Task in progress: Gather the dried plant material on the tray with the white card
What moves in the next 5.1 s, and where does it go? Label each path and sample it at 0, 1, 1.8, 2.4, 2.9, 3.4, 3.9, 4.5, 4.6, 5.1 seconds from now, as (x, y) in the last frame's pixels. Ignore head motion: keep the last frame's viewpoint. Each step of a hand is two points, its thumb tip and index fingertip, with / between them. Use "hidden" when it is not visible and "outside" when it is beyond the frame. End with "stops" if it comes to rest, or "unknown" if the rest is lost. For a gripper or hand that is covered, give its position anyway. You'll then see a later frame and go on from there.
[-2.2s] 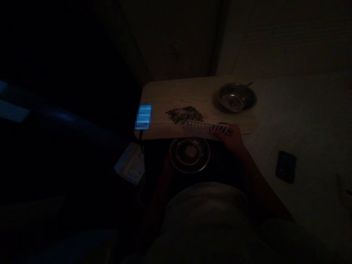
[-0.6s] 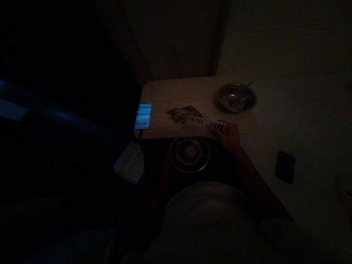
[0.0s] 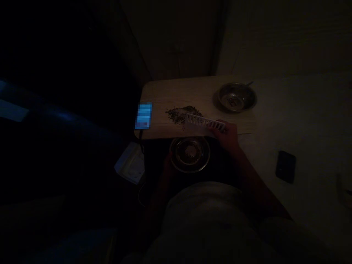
white slotted plastic card: (205, 126) (202, 128) (196, 125) (201, 117) (199, 122) (198, 125) (213, 124) (216, 127) (215, 126) (208, 127)
right hand: (209, 128)/(210, 129) (207, 130)/(209, 130) (202, 125)/(203, 125) (206, 119)/(207, 120) (204, 124)/(205, 124) (205, 125)/(205, 124) (217, 125)/(219, 124) (220, 129)/(222, 129) (218, 128)/(220, 127) (213, 128)/(215, 128)

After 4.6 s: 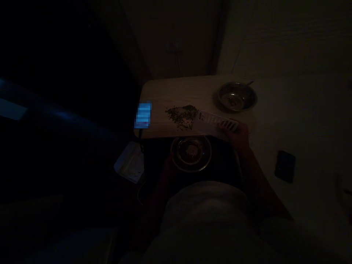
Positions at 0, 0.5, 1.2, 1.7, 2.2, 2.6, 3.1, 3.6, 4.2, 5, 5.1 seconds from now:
white slotted plastic card: (216, 125) (208, 127) (212, 127) (213, 128) (215, 129) (214, 129) (213, 130) (203, 125) (206, 123) (201, 129) (201, 129)
right hand: (219, 128)/(221, 127) (213, 128)/(215, 128) (216, 128)/(218, 128) (217, 129)/(219, 130) (219, 130)/(220, 129) (218, 131)/(220, 131) (218, 131)/(220, 130) (208, 128)/(210, 128) (210, 126)/(212, 127) (207, 130)/(209, 130) (207, 131)/(209, 131)

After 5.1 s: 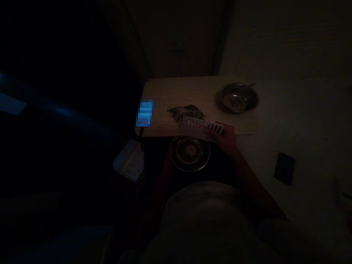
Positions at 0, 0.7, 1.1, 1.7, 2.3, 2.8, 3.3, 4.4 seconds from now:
white slotted plastic card: (201, 129) (199, 132) (208, 126) (209, 125) (218, 128) (218, 128) (214, 127) (214, 130)
right hand: (207, 131)/(209, 132) (204, 133)/(207, 134) (212, 128)/(214, 129) (213, 127)/(215, 128) (221, 129)/(223, 128) (221, 128)/(224, 128) (218, 129)/(220, 129) (219, 131)/(221, 131)

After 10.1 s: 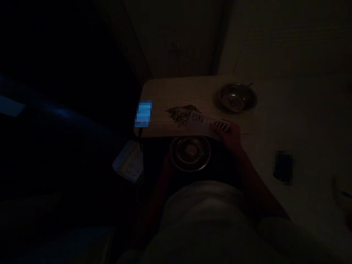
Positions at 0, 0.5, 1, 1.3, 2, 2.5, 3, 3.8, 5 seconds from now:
white slotted plastic card: (208, 125) (209, 129) (210, 130) (212, 130) (210, 129) (211, 130) (211, 131) (214, 124) (220, 115)
right hand: (212, 128)/(214, 128) (213, 131)/(215, 131) (215, 132)/(217, 132) (216, 132)/(219, 132) (214, 131)/(217, 131) (215, 131)/(217, 131) (215, 133)/(217, 134) (218, 125)/(219, 124) (233, 120)/(228, 121)

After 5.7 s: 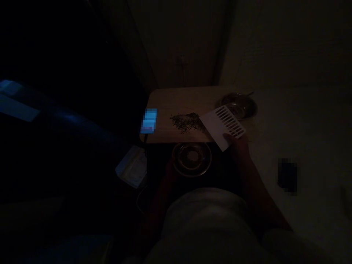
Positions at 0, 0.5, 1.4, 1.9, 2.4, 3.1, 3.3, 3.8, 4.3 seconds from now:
white slotted plastic card: (223, 128) (226, 122) (231, 127) stops
right hand: (224, 134)/(227, 129) (233, 129)/(235, 126) (230, 133)/(237, 129) stops

